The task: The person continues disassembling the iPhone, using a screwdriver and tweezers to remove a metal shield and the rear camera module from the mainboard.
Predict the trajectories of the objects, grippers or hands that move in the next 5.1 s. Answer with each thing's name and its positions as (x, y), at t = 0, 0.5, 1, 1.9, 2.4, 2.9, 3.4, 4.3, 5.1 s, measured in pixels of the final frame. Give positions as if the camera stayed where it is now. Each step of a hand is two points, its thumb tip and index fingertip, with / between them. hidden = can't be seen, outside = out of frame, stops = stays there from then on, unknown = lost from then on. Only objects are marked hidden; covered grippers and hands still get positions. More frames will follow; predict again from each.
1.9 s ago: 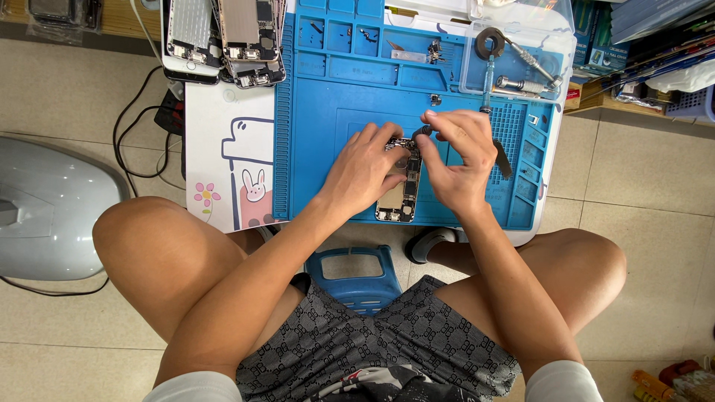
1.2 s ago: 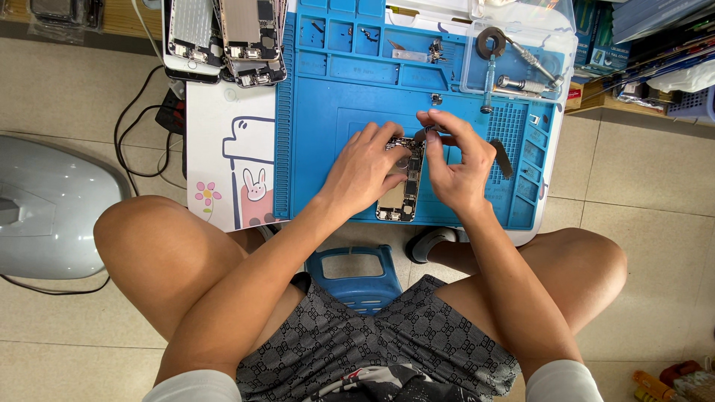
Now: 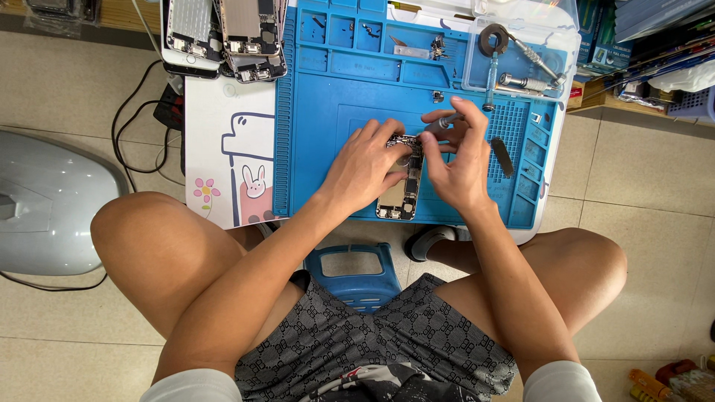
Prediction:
silver precision screwdriver: (438, 125) (516, 104) (529, 69) (479, 71) (476, 76) stops
blue precision screwdriver: (492, 82) (492, 82) (492, 82) (492, 82) (492, 82) (502, 81) (488, 135) (465, 144) (465, 143)
left hand: (400, 174)/(403, 156) (409, 173)/(408, 147) (413, 174)/(411, 145) (407, 173)/(410, 145) (408, 174)/(411, 146) (407, 173)/(413, 136) (407, 173)/(404, 144) (408, 174)/(407, 139) (410, 173)/(407, 138)
right hand: (428, 133)/(457, 98) (512, 96)/(507, 91) (530, 70)/(537, 58) (468, 92)/(476, 75) (524, 104)/(506, 80) (503, 92)/(495, 81) (477, 128)/(481, 131) (448, 138)/(444, 140) (451, 136)/(447, 138)

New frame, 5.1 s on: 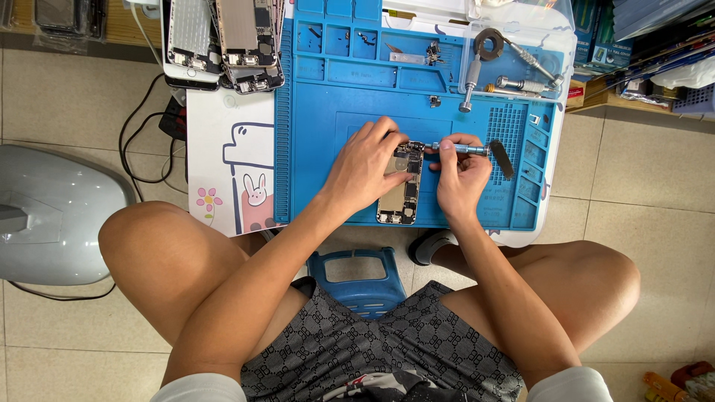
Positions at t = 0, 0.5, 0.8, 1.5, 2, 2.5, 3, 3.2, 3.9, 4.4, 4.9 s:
blue precision screwdriver: (460, 148) (451, 137) (448, 134) (446, 137) (450, 137) (461, 138) stops
left hand: (408, 179)/(405, 144) (397, 126)/(401, 119) (402, 131)/(403, 115) (408, 134)/(412, 112) (403, 130)/(406, 116) (400, 113)/(397, 116) (409, 99)/(405, 110) (395, 91)/(395, 108) (398, 95)/(402, 116) (396, 95)/(402, 103) (402, 97)/(405, 111)
right hand: (448, 141)/(444, 143) (435, 131)/(437, 122) (431, 127)/(431, 117) (429, 130)/(429, 123) (433, 130)/(434, 123) (442, 129)/(442, 123) stops

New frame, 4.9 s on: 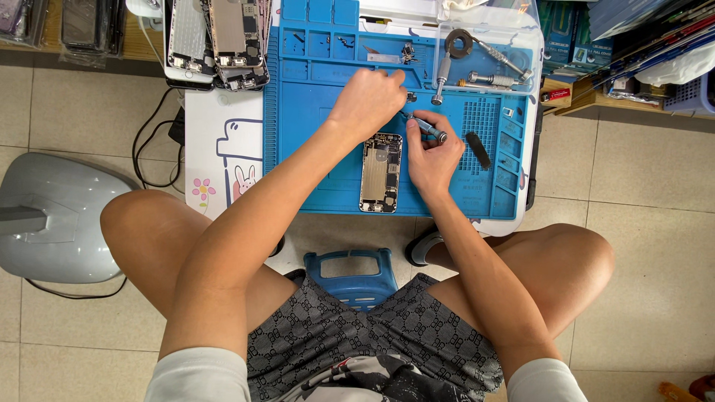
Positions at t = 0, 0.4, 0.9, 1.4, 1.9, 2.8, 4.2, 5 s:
left hand: (381, 94)/(384, 107) (381, 90)/(389, 92) (379, 87)/(387, 91) (378, 93)/(379, 99) (376, 91)/(381, 99) (373, 150)/(375, 123) (396, 126)/(392, 97) (391, 117)/(397, 89)
right hand: (411, 120)/(413, 116) (411, 120)/(413, 116) (411, 120)/(412, 116) (411, 120)/(411, 115) (411, 119)/(412, 114) (409, 107)/(410, 96) stops

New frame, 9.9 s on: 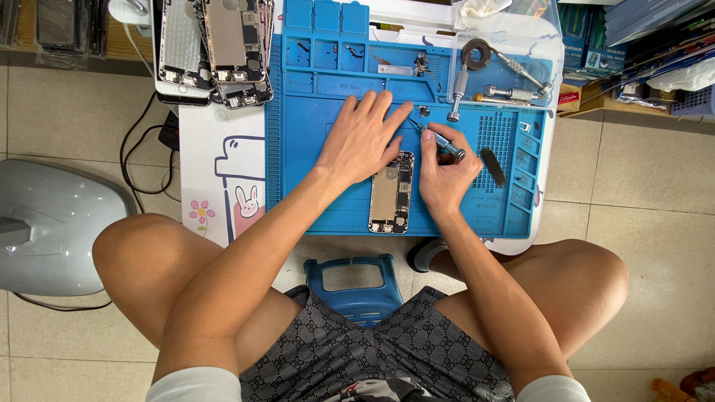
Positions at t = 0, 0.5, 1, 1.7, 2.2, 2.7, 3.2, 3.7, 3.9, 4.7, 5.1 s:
blue precision screwdriver: (440, 141) (442, 140) (441, 139) (441, 140) (441, 140) (441, 140) (442, 139) (456, 144) (468, 149) (458, 152) (457, 154)
left hand: (398, 136)/(412, 102) (398, 137)/(407, 112) (401, 134)/(405, 118) (400, 135)/(404, 113) (400, 137)/(406, 112) (401, 135)/(409, 108) (402, 135)/(408, 111) (397, 148)/(396, 129) (393, 170)/(391, 147) (393, 199)/(396, 162) (392, 204)/(397, 148)
right hand: (429, 129)/(429, 126) (430, 129)/(430, 124) (430, 127)/(431, 124) (431, 127)/(432, 124) (430, 128)/(431, 125) (430, 128)/(431, 123) (431, 129)/(432, 124) (450, 131)/(440, 139) (464, 139)/(453, 143) (443, 143)/(445, 148) (444, 143)/(448, 148)

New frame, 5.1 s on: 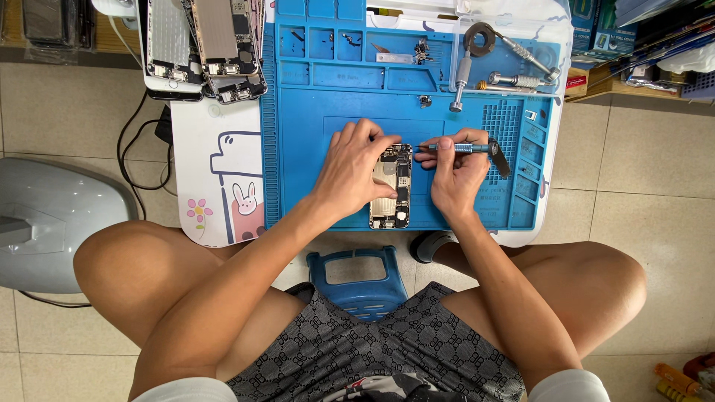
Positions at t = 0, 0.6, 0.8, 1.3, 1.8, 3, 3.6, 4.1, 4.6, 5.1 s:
blue precision screwdriver: (460, 147) (462, 148) (470, 159) (438, 168) (452, 156) (437, 158) (442, 151) (482, 155) (538, 113) (497, 88)
left hand: (393, 200)/(397, 142) (396, 201)/(405, 141) (396, 199)/(400, 143) (396, 198)/(398, 141) (395, 199)/(398, 141) (398, 199)/(399, 142) (397, 200)/(398, 141) (398, 200)/(404, 143) (397, 182)/(400, 147) (390, 154)/(396, 144)
right hand: (446, 136)/(450, 142) (453, 137)/(454, 140) (461, 149)/(464, 146) (421, 161)/(433, 158) (442, 147)/(446, 146) (419, 146)/(426, 152) (427, 140)/(430, 145) (465, 147)/(463, 144) (534, 99)/(524, 85) (489, 74)/(494, 66)

